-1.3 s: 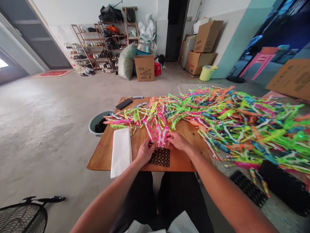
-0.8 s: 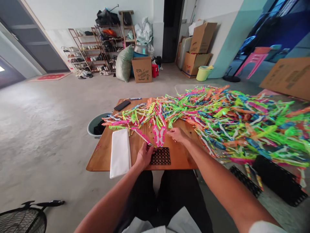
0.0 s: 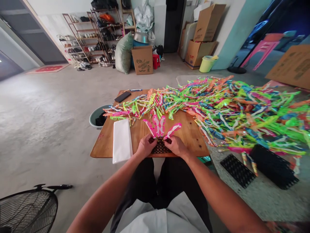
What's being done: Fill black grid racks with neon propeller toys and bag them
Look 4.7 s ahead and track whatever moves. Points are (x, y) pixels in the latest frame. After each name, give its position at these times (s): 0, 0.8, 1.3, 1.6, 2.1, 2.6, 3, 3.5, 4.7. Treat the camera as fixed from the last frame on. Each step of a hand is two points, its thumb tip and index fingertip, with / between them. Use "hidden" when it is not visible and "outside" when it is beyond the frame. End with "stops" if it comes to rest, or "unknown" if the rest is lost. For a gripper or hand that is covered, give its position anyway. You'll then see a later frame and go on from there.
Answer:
black grid rack: (160, 146) (163, 146) (163, 146) (160, 146) (160, 146) (163, 136) (161, 137) (156, 137) (156, 137)
pink propeller toy: (150, 128) (157, 129) (154, 127) (138, 124) (138, 115) (139, 118) stops
pink propeller toy: (173, 130) (178, 125) (184, 118) stops
yellow-green propeller toy: hidden hidden hidden hidden hidden (168, 132) (168, 132) (157, 112) (148, 111)
green propeller toy: hidden hidden hidden hidden (177, 118) (180, 126) (177, 123) (180, 125) (175, 118)
left hand: (156, 141)/(156, 140) (158, 142)/(158, 140) (157, 141)/(157, 141) (148, 135)/(147, 136) (145, 123)/(143, 125) (158, 131)/(161, 127) (157, 132)/(164, 128) (151, 124)/(153, 121) (147, 123)/(147, 127)
right hand: (164, 141)/(164, 141) (168, 138)/(168, 140) (181, 128)/(184, 127) (168, 114)/(173, 115) (175, 123)/(177, 125) (179, 133)/(182, 138) (178, 134)/(181, 138) (188, 128)/(186, 131) (161, 126)/(160, 128)

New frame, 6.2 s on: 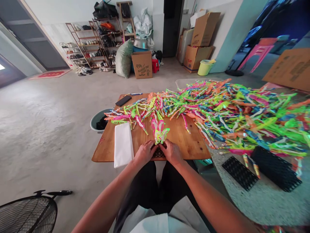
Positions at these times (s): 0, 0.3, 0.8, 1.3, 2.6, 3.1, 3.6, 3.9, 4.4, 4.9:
black grid rack: (159, 152) (158, 152) (158, 150) (158, 150) (151, 146) stops
pink propeller toy: (140, 124) (140, 124) (140, 124) (140, 124) (141, 117) (128, 128) (128, 136) (129, 130) (139, 130) (138, 131)
yellow-green propeller toy: (157, 135) (156, 133) (156, 130) (156, 131) (147, 129) stops
green propeller toy: (165, 135) (163, 135) (162, 131) (162, 130) (152, 128) stops
orange propeller toy: hidden hidden hidden hidden (175, 114) (176, 142) (180, 142) (168, 140) (169, 127) (164, 132)
left hand: (157, 146)/(157, 147) (157, 145)/(156, 148) (158, 144)/(158, 145) (158, 144)/(159, 145) (145, 130)/(143, 131) (132, 138)/(131, 144) (139, 148)/(139, 145) (142, 144)/(141, 143) (148, 142)/(147, 140) (148, 143)/(147, 141)
right hand: (160, 144)/(162, 145) (160, 145)/(161, 146) (160, 143)/(161, 145) (160, 143)/(161, 145) (171, 117)/(172, 123) (176, 142)/(181, 148) (177, 133)/(168, 132) (178, 135)/(176, 136) (158, 140)/(158, 142) (155, 143)/(155, 143)

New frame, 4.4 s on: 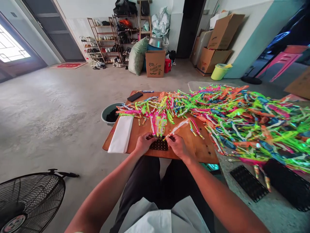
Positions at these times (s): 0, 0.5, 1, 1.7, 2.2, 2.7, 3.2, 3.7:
orange propeller toy: (179, 127) (173, 131) (171, 136) (171, 134) (170, 134) (169, 135) (169, 130) (164, 129)
right hand: (167, 137)/(166, 140) (163, 140)/(162, 140) stops

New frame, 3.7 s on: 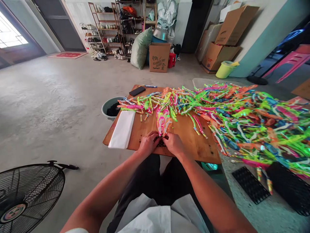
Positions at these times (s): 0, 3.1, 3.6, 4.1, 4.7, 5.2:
black grid rack: (161, 141) (171, 145) stops
pink propeller toy: (161, 124) (175, 130) stops
orange propeller toy: (167, 126) (181, 131) stops
green propeller toy with blue tip: hidden (159, 118) (152, 130) (160, 131) (163, 128) (162, 131)
yellow propeller toy: hidden (183, 122) (204, 139) (188, 146) (192, 139) (194, 150)
left hand: (160, 139)/(161, 138) (157, 129)/(157, 134) (161, 145)/(161, 146) (166, 145)/(166, 144) (166, 145)/(166, 141) (167, 146)/(166, 145)
right hand: (162, 138)/(163, 138) (185, 134)/(186, 135) (186, 143)/(184, 145) (175, 147)/(174, 146) stops

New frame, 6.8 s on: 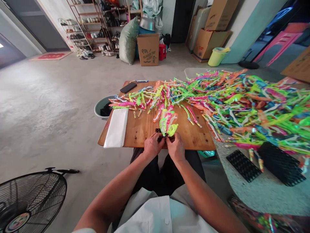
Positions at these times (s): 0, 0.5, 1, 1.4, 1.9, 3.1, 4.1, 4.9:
pink propeller toy: (192, 114) (192, 114) (192, 114) (192, 114) (192, 114) (192, 114) (192, 116) (188, 139)
yellow propeller toy: (172, 130) (175, 135) (173, 126) (171, 125) (169, 125) (168, 125) (167, 122) hidden
left hand: (163, 139)/(163, 137) (163, 139)/(163, 138) (162, 138)/(162, 138) (163, 138)/(163, 138) (163, 139)/(163, 139) (163, 138)/(162, 139) (176, 140)/(176, 140) (172, 145)/(172, 146)
right hand: (167, 137)/(169, 136) (167, 137)/(168, 135) (167, 137)/(167, 137) (167, 137)/(167, 138) (166, 137)/(167, 140) (166, 137)/(166, 139) (192, 123)/(194, 124) (171, 149)/(172, 147)

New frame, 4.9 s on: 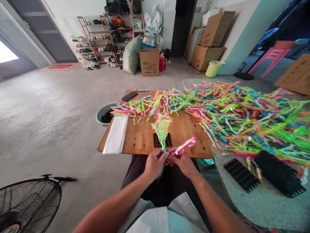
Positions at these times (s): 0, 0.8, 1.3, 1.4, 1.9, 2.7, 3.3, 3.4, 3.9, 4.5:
pink propeller toy: (185, 146) (181, 138) (180, 138) (178, 139) (167, 134) (166, 131) (166, 131) (166, 131) (166, 132) (164, 138)
green propeller toy with blue tip: (160, 137) (154, 133) (157, 132) (159, 132) (160, 132) (162, 131) (161, 130) (161, 130) (161, 131) (161, 136)
left hand: (169, 152)/(169, 153) (161, 144)/(160, 145) (161, 144)/(160, 145) (161, 145)/(160, 146) (162, 144)/(160, 146) (162, 144)/(161, 144) (163, 144)/(161, 146) (163, 144)/(161, 146) (161, 145)/(162, 145) (159, 149)/(162, 147)
right hand: (169, 156)/(169, 154) (169, 142)/(170, 142) (168, 144)/(166, 143) (168, 145)/(165, 143) (165, 144)/(166, 143) (165, 143)/(166, 143) (165, 143)/(166, 143) (165, 143)/(165, 143) (164, 143)/(165, 144) (169, 146)/(166, 149)

